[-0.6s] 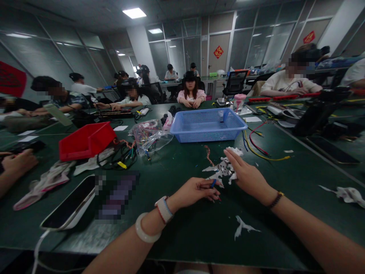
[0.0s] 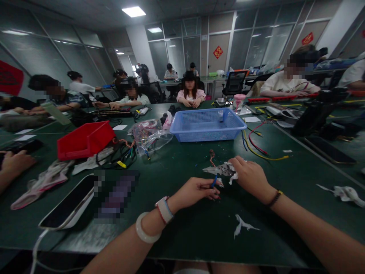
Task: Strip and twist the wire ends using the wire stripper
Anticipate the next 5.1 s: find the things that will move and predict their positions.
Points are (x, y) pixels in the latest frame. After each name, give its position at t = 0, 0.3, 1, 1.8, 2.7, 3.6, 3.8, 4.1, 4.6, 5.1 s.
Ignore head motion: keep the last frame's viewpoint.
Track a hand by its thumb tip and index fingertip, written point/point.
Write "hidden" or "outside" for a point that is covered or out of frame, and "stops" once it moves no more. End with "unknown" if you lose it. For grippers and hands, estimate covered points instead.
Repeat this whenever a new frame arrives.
right hand: (235, 168)/(230, 165) (239, 171)/(225, 159) (236, 166)/(230, 162) (236, 170)/(224, 157) (238, 171)/(223, 157) (239, 169)/(225, 156) (238, 167)/(226, 157) (237, 165)/(228, 160) (238, 167)/(225, 157) (238, 165)/(229, 159)

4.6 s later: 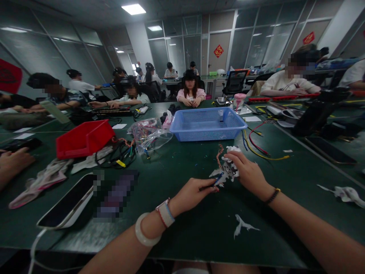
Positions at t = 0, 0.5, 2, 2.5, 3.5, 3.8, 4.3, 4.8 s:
tissue-wrapped metal wire stripper: (228, 167) (230, 168) (230, 127) (227, 136) (243, 232) (231, 181) (249, 172) (242, 176)
blue wire with twisted copper end: (220, 175) (220, 178) (207, 163) (206, 161) (188, 150) (185, 149) stops
left hand: (216, 190)/(223, 187) (216, 190)/(224, 186) (209, 176)/(214, 173) (207, 174)/(213, 170) (195, 163)/(197, 157) (192, 160)/(194, 155) stops
right hand: (238, 167)/(226, 157) (238, 164)/(229, 159) (224, 136)/(221, 135) (223, 142)/(220, 144) (266, 232)/(242, 216) (238, 183)/(228, 177) (268, 177)/(248, 159) (262, 175)/(244, 165)

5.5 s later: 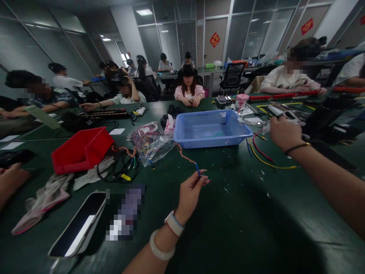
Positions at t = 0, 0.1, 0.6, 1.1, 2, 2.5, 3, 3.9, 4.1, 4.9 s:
tissue-wrapped metal wire stripper: (267, 128) (263, 133) (267, 146) (262, 164) (243, 169) (239, 172) (236, 173) (232, 177) (233, 175) (238, 188)
blue wire with twisted copper end: (195, 164) (196, 165) (204, 168) (212, 172) (212, 171) (213, 174) (211, 177) (218, 171) (220, 172) (221, 173)
left hand: (204, 178)/(205, 171) (205, 178)/(205, 171) (210, 184)/(212, 176) (217, 190)/(219, 181) (213, 184)/(218, 181) (214, 185)/(219, 186) (218, 190)/(220, 191) (215, 186)/(219, 186) (216, 189)/(222, 185) (219, 194)/(224, 188)
right hand: (276, 123)/(276, 124) (273, 126)/(273, 127) (273, 151)/(268, 142) (259, 169)/(253, 156) (252, 175)/(241, 159) (250, 177)/(237, 162) (246, 178)/(235, 166) (242, 180)/(234, 172) (243, 180)/(234, 171) (235, 196)/(241, 201)

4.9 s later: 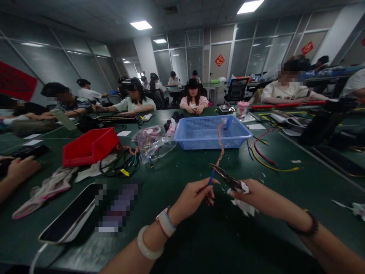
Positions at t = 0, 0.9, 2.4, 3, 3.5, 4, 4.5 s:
tissue-wrapped metal wire stripper: (234, 184) (230, 190) (247, 159) (235, 176) (233, 178) (232, 182) (233, 182)
blue wire with twisted copper end: (216, 167) (212, 168) (213, 170) (222, 182) stops
left hand: (212, 187)/(219, 183) (210, 184)/(214, 186) (210, 182)/(212, 182) (214, 189)/(218, 191) (215, 188)/(219, 190) (213, 188)/(217, 191) (214, 188)/(217, 195)
right hand: (230, 192)/(238, 199) (227, 204)/(226, 209) (243, 164)/(239, 153) (245, 180)/(233, 162) (244, 178)/(232, 163) (243, 179)/(232, 169) (244, 176)/(234, 169)

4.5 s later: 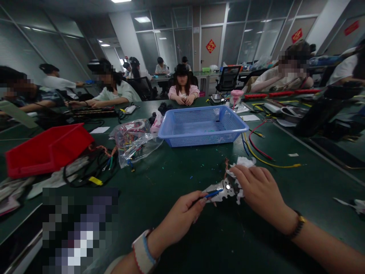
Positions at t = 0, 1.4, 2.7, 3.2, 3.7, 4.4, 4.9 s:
blue wire with twisted copper end: (216, 193) (210, 198) (219, 200) (219, 199) (217, 207) (219, 204) (222, 202)
left hand: (207, 199)/(211, 205) (211, 204)/(216, 209) (214, 210)/(218, 216) (211, 203)/(218, 212) (220, 219)/(227, 211) (225, 232)/(229, 215) (226, 234)/(229, 215)
right hand: (242, 179)/(231, 170) (241, 181)/(231, 173) (248, 183)/(228, 167) (248, 183)/(231, 168) (249, 184)/(232, 167) (242, 180)/(233, 173) (241, 188)/(232, 186)

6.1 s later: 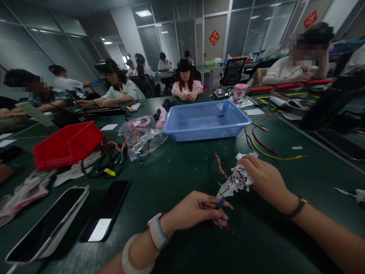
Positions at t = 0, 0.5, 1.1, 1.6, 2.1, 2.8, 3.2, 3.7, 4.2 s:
tissue-wrapped metal wire stripper: (238, 179) (237, 176) (237, 177) (238, 179) (238, 178) (238, 176) (242, 169) (247, 160) (242, 164)
blue wire with twisted copper end: (225, 196) (228, 189) (227, 191) (227, 192) (222, 195) (221, 193) (222, 185) (219, 173) (208, 167)
left hand: (225, 217)/(232, 208) (224, 212)/(231, 205) (223, 208)/(230, 203) (222, 208)/(231, 205) (222, 208)/(229, 203) (221, 202)/(229, 202) (219, 198)/(226, 197) (218, 199)/(223, 191) (216, 196)/(216, 185)
right hand: (247, 168)/(238, 164) (247, 172)/(234, 162) (244, 173)/(234, 164) (243, 173)/(233, 166) (244, 170)/(238, 165) (246, 169)/(240, 164) (253, 163)/(246, 158) (255, 160)/(248, 150) (251, 164)/(244, 155)

